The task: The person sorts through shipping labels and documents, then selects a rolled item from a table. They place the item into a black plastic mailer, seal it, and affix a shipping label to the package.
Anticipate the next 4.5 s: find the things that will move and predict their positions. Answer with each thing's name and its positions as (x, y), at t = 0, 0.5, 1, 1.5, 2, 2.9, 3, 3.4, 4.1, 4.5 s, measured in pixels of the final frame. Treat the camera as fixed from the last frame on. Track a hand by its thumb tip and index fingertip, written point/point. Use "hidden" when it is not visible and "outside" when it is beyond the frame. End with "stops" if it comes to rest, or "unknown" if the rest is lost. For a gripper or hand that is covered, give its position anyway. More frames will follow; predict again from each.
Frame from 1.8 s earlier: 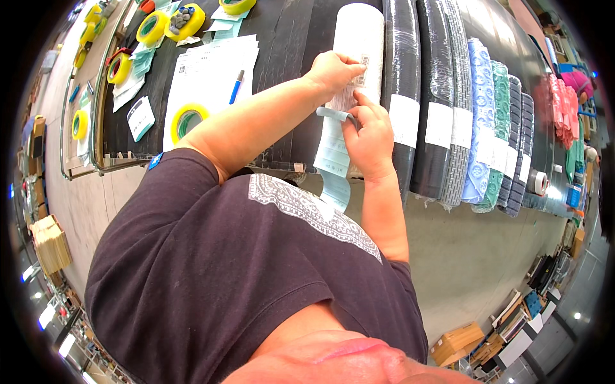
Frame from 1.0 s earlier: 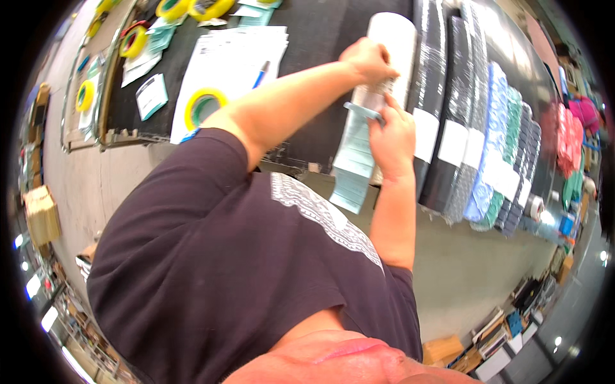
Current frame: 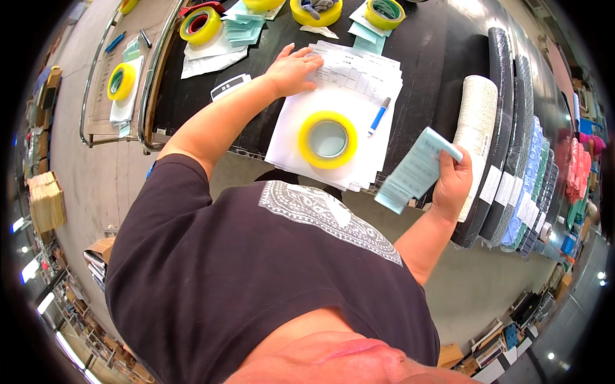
strip of small barcode labels: (419, 168) (465, 100) (338, 81) (336, 82) (301, 52) (326, 60) (325, 59) (324, 57) (324, 60) (327, 70)
white printed paper sheet: (346, 91) (348, 92) (326, 111) (317, 114) (327, 99) (332, 106) (332, 107) (331, 104) (334, 104) (346, 98)
left hand: (309, 84)/(321, 61) (304, 123)/(327, 109) (316, 108)/(325, 101) (319, 96)/(329, 88) (272, 48)/(276, 37) (309, 79)/(311, 68) (308, 80)/(309, 67) (306, 78)/(307, 65) (308, 80)/(309, 67) (313, 84)/(313, 69)
right hand: (446, 149)/(447, 147) (501, 121)/(508, 123) (346, 115)/(344, 109) (345, 116)/(340, 105) (322, 124)/(325, 110) (384, 134)/(394, 119) (401, 143)/(412, 130) (385, 156)/(395, 142) (375, 156)/(383, 143) (376, 148)/(383, 132)

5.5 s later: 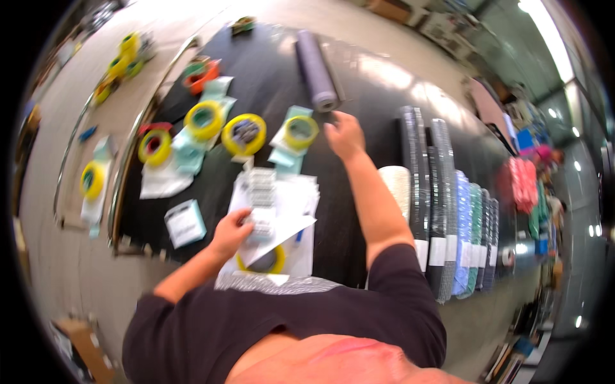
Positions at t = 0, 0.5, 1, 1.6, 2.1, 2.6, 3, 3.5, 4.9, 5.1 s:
strip of small barcode labels: (260, 204) (250, 211) (251, 202) (224, 168) (312, 179) (440, 200) (474, 221) (485, 245) (469, 322) (447, 359)
purple rolled mat: (315, 69) (303, 68) (333, 82) (504, 217) (529, 267) (523, 260) (525, 254) (514, 207) (498, 171) (498, 171)
left hand: (247, 227)/(247, 215) (237, 242)/(237, 228) (239, 225)/(241, 213) (205, 175)/(202, 160) (288, 184)/(281, 162) (441, 203)/(439, 185) (473, 239)/(474, 226) (495, 250)/(496, 238) (469, 334)/(468, 332) (446, 365)/(443, 364)
right hand: (323, 126)/(326, 118) (303, 108)/(323, 94) (341, 115)/(336, 115) (490, 253)/(487, 242) (509, 287)/(508, 281) (510, 283)/(506, 278) (513, 279)/(511, 273) (512, 225)/(511, 222) (508, 220)/(513, 210) (478, 290)/(483, 282)

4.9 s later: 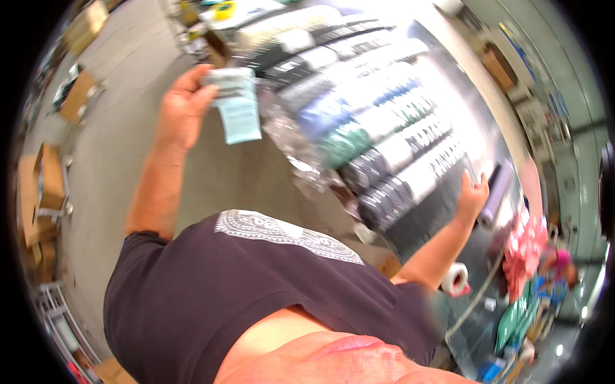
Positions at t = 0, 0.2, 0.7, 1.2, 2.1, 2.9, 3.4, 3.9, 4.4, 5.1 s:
strip of small barcode labels: (235, 101) (163, 120) (140, 66) (171, 18) outside outside outside (221, 0) stops
left hand: (211, 89)/(213, 69) (160, 115)/(162, 96) (139, 86)/(144, 69) (161, 39)/(175, 24) (209, 16)/outside (193, 14)/outside (197, 15)/outside (196, 13)/outside (217, 14)/(226, 10) outside
right hand: (464, 174)/(480, 174) (311, 131)/(320, 105) (165, 69)/(168, 45) (183, 22)/(196, 6) outside (224, 10)/(242, 4) (211, 13)/outside (218, 10)/(234, 9) (222, 12)/(235, 5) (215, 9)/(226, 5)

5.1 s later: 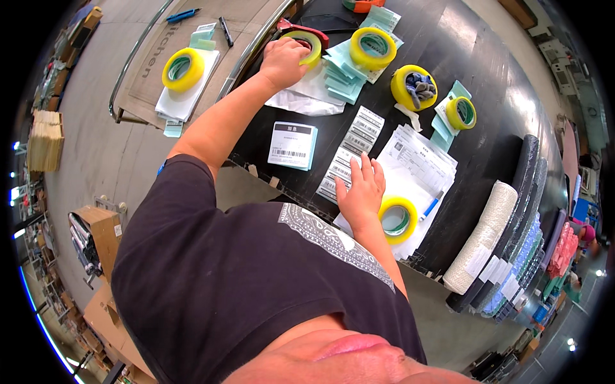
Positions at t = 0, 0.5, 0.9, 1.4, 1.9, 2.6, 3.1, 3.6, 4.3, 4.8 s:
thin yellowish-green tape roll: hidden outside outside outside outside (307, 2) (353, 135) (356, 142) stops
left hand: (307, 68)/(309, 55) (246, 36)/(242, 30) (182, 57)/(179, 55) outside outside (293, 7)/(295, 3) (331, 159)/(330, 152) (280, 156)/(283, 143) (324, 240)/(338, 235) (327, 245)/(334, 237)
right hand: (340, 181)/(354, 162) (369, 184)/(382, 167) (339, 138)/(346, 118) (238, 76)/(256, 52) (238, 82)/(245, 61) (233, 82)/(250, 60) (361, 232)/(371, 221) (404, 225)/(410, 217) (313, 224)/(305, 210) (305, 223)/(296, 216)

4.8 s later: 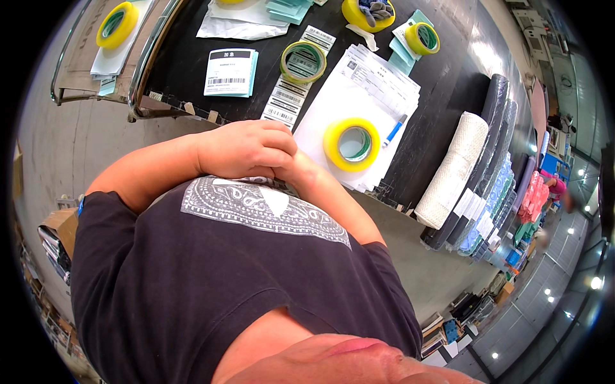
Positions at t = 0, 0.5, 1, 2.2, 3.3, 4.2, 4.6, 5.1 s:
fan-folded stack of shipping labels: (231, 73) (231, 73) (234, 74) (236, 74) (240, 83) (272, 93) (260, 103) (235, 94)
left hand: (273, 175)/(281, 165) (258, 166)/(262, 155) (226, 97)/(219, 61) (207, 91)/(217, 69) (232, 99)/(240, 87) (187, 89)/(236, 88) (207, 83)/(221, 76) (220, 97)/(233, 88)
right hand: (248, 156)/(238, 149) (240, 141)/(233, 139) (248, 107)/(261, 85) (253, 108)/(278, 74) (240, 134)/(273, 87) (319, 139)/(333, 118) (322, 148)/(332, 132) (303, 127)/(293, 106)

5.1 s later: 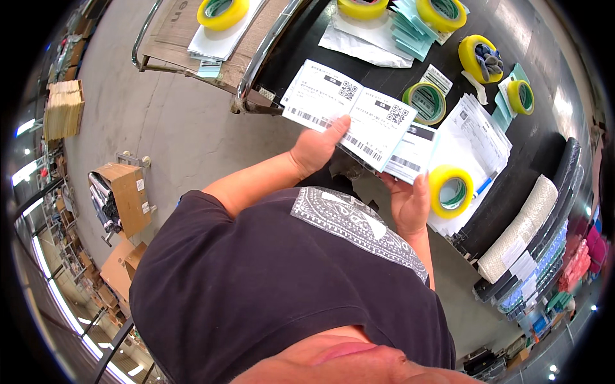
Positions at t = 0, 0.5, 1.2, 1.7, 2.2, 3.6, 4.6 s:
fan-folded stack of shipping labels: (363, 121) (353, 117) (348, 112) (350, 112) (351, 111) (362, 105) (361, 102)
left hand: (347, 120)/(357, 112) (355, 133)/(362, 119) (327, 113)/(336, 102) (329, 113)/(340, 104) (321, 106)/(329, 93) (293, 89)/(294, 78) (290, 88)/(293, 75)
right hand: (422, 173)/(412, 146) (386, 151)/(385, 132) (400, 153)/(400, 134) (402, 153)/(402, 136) (410, 156)/(411, 139) (439, 171)/(441, 155) (437, 166)/(441, 150)

